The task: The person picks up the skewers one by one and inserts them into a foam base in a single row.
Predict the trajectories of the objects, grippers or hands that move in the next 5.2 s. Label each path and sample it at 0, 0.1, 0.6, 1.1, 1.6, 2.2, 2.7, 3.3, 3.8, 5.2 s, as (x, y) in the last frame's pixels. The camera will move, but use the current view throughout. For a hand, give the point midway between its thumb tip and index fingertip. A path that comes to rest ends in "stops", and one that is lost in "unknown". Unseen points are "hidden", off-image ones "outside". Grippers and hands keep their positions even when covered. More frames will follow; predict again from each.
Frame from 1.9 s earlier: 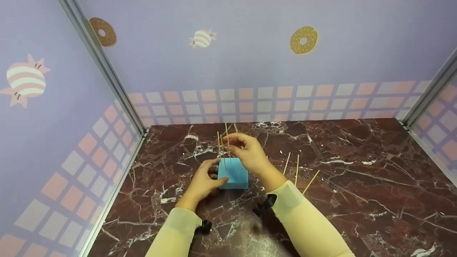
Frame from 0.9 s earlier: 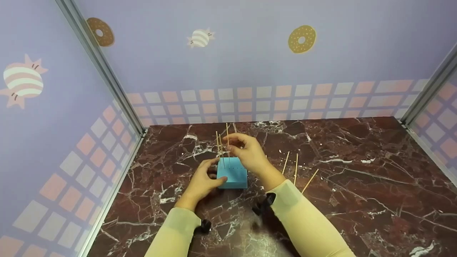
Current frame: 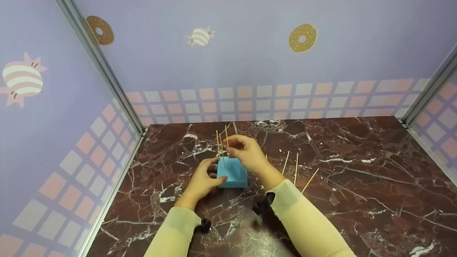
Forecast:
bamboo skewer: (304, 188) (304, 188) (304, 188) (304, 188) (304, 188) (304, 188) (304, 188) (304, 188) (303, 195) (321, 195)
right hand: (223, 143) (223, 144) (223, 147) (222, 149) (222, 149) (246, 140) (282, 139) (296, 149) (309, 171) (309, 177)

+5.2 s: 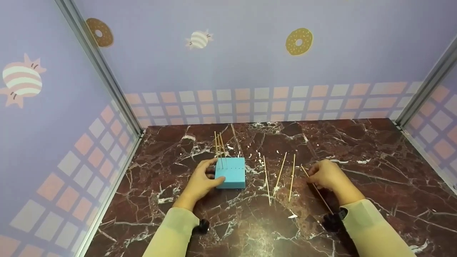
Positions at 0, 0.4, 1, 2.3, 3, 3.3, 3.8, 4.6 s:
bamboo skewer: (317, 191) (315, 190) (315, 187) (285, 155) (258, 140) (250, 132) (242, 132) (233, 140)
right hand: (306, 178) (308, 183) (309, 179) (280, 144) (256, 131) (247, 125) (239, 128) (230, 138)

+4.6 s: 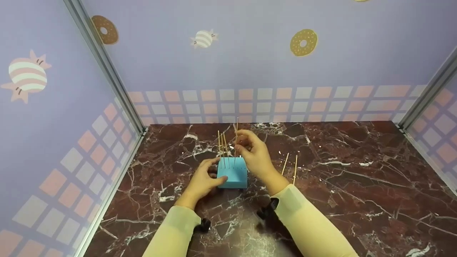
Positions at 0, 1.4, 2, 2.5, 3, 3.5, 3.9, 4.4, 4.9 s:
bamboo skewer: (236, 139) (232, 146) (232, 147) stops
right hand: (232, 137) (228, 142) (229, 147) (230, 151) (229, 152) (237, 144) (256, 141) (282, 145) (292, 153)

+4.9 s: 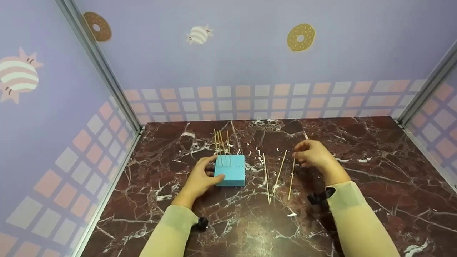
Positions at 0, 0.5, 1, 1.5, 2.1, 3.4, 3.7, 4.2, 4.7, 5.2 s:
bamboo skewer: (292, 176) (295, 175) (294, 175) (297, 173) (299, 172) (283, 147) (270, 143) (258, 139) (244, 139) (233, 141)
right hand: (290, 150) (290, 161) (288, 168) (291, 167) (294, 167) (276, 139) (269, 137) (260, 130) (246, 132) (235, 137)

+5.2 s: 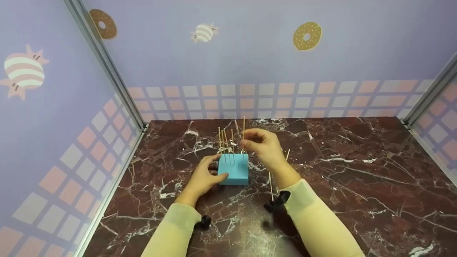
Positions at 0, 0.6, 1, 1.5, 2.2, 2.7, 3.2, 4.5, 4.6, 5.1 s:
bamboo skewer: (243, 139) (242, 139) (241, 140) (238, 143) stops
bamboo skewer: (288, 155) (288, 155) (288, 155) (288, 155) (288, 155) (288, 155) (288, 155) (288, 155) (288, 155) (289, 173)
right hand: (239, 136) (237, 136) (236, 137) (234, 141) (233, 145) (233, 146) (234, 147) (281, 145) (281, 146) (282, 159)

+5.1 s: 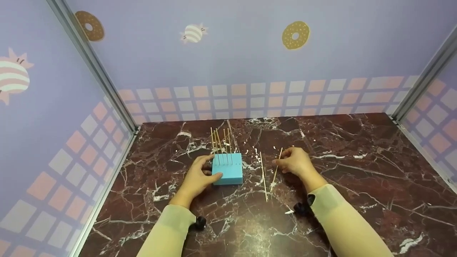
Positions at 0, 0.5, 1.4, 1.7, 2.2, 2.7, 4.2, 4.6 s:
bamboo skewer: (276, 170) (275, 170) (281, 170) (282, 170) (282, 171) (281, 161) (262, 137) (253, 129)
right hand: (274, 157) (271, 160) (277, 162) (276, 166) (280, 167) (277, 158) (260, 136) (250, 129)

